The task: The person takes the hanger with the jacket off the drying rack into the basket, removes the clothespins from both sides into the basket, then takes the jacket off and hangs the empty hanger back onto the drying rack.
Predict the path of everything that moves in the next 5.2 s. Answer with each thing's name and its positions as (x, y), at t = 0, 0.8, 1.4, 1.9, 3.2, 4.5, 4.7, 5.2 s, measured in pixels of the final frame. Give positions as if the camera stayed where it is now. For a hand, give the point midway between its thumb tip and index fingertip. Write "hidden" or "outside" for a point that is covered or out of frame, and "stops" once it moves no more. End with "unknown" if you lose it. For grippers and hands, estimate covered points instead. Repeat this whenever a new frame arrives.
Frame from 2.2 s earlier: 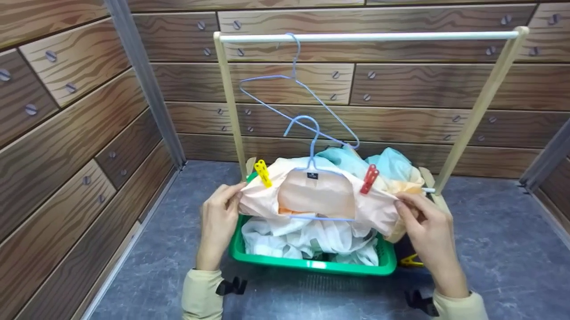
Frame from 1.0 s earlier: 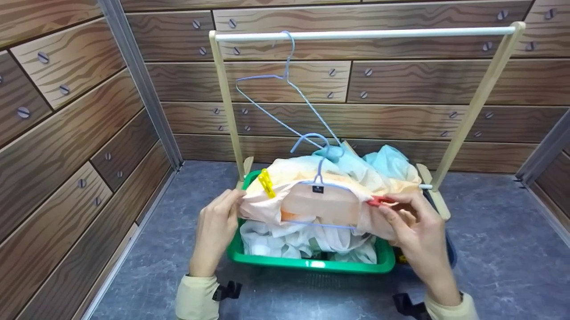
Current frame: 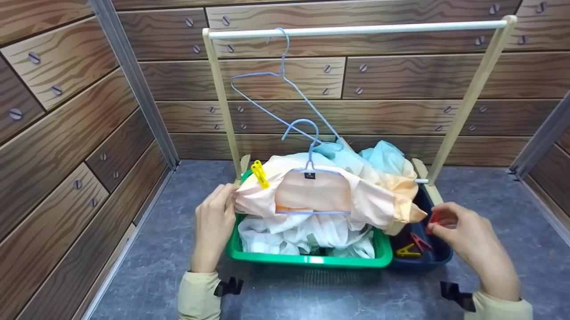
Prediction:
red clothespin: (436, 220) hidden hidden hidden hidden hidden (404, 256) (404, 256)
yellow clothespin: (259, 173) (259, 173) (259, 173) (263, 175) (260, 187) (383, 191) (418, 200) (438, 223)
blue wire hanger: (310, 180) (313, 182) (318, 172) (320, 174) (321, 179) (315, 182) stops
peach and turquoise jacket: (330, 187) (328, 187) (336, 183) (341, 183) (338, 186) (329, 187) stops
right hand: (430, 220) (392, 196) (286, 200) (266, 175) (273, 192) (401, 193) (430, 200) (446, 216)

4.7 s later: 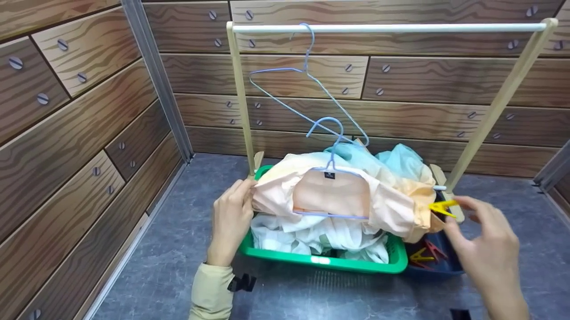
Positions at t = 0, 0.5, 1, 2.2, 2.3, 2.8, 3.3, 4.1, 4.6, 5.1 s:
yellow clothespin: (444, 208) (461, 233) (439, 262) stops
blue wire hanger: (330, 181) (329, 181) (331, 181) (330, 178) (330, 178) (327, 179) (326, 170) (325, 165) (327, 175) (333, 179)
peach and turquoise jacket: (345, 188) (346, 188) (346, 189) (342, 183) (343, 183) (343, 185) (339, 185) (341, 193) (340, 197) (341, 199)
right hand: (452, 208) (467, 226) (449, 207) (430, 196) (430, 195) (430, 199) (417, 196) (335, 250) (412, 197) (414, 203)

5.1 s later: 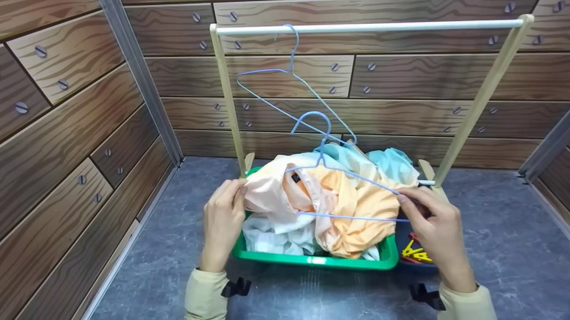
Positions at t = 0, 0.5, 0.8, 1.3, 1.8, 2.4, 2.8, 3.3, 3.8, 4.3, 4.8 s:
blue wire hanger: (322, 179) (324, 183) (332, 178) (337, 182) (350, 180) (354, 168) (353, 168) (354, 165) (349, 168) (347, 171) (341, 176)
left hand: (259, 189) (291, 187) (279, 186) (258, 183) (239, 191) (315, 230) (333, 240) (286, 198) (245, 132) (241, 128) (242, 126)
right hand: (402, 199) (408, 201) (413, 201) (417, 202) (429, 201) (430, 198) (430, 198) (431, 197) (425, 197) stops

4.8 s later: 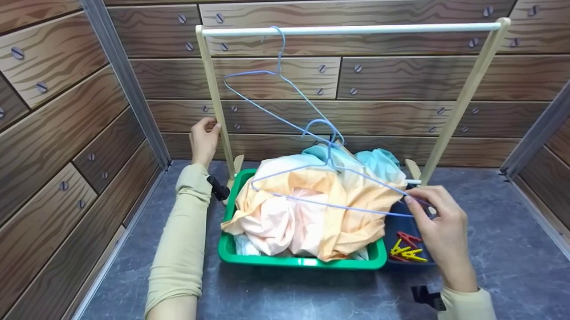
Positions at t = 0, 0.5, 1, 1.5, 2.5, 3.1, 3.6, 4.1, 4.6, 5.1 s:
blue wire hanger: (330, 177) (349, 156) (423, 123) (432, 104) (400, 88) (396, 88) stops
left hand: (230, 128) (231, 128) (231, 128) (230, 128) (231, 129) (231, 130) (255, 154) (280, 170) (293, 167) (293, 176)
right hand: (411, 199) (434, 187) (506, 167) (514, 144) (468, 117) (464, 119) (439, 161) (391, 187) (379, 194) (378, 197)

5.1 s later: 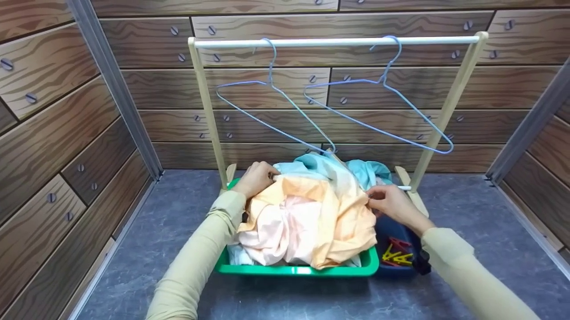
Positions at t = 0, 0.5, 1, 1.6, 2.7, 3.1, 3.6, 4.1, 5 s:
left hand: (285, 184) (279, 176) (262, 164) (255, 201) (249, 188) (267, 173) (281, 187) (273, 179) (260, 162)
right hand: (369, 204) (370, 188) (353, 185) (338, 217) (361, 196) (370, 192) (361, 191) (367, 190) (371, 180)

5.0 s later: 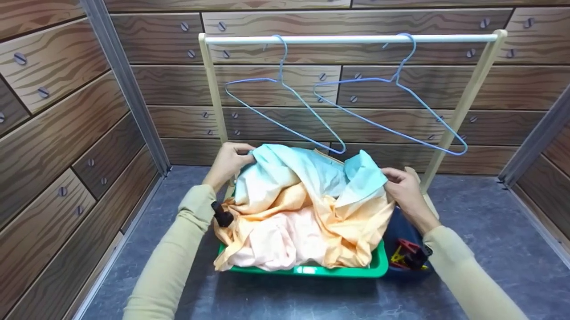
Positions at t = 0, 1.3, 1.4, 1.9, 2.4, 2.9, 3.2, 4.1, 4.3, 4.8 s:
peach and turquoise jacket: (308, 204) (303, 209) (303, 209) (305, 209) (304, 209) (303, 208) (304, 207) (302, 216) stops
left hand: (268, 160) (260, 213) (261, 205) (256, 171) (261, 180) (257, 178) (255, 172) (257, 224) (258, 236) (266, 228)
right hand: (381, 181) (353, 234) (359, 230) (372, 183) (361, 186) (365, 180) (366, 173) (356, 217) (355, 226) (353, 233)

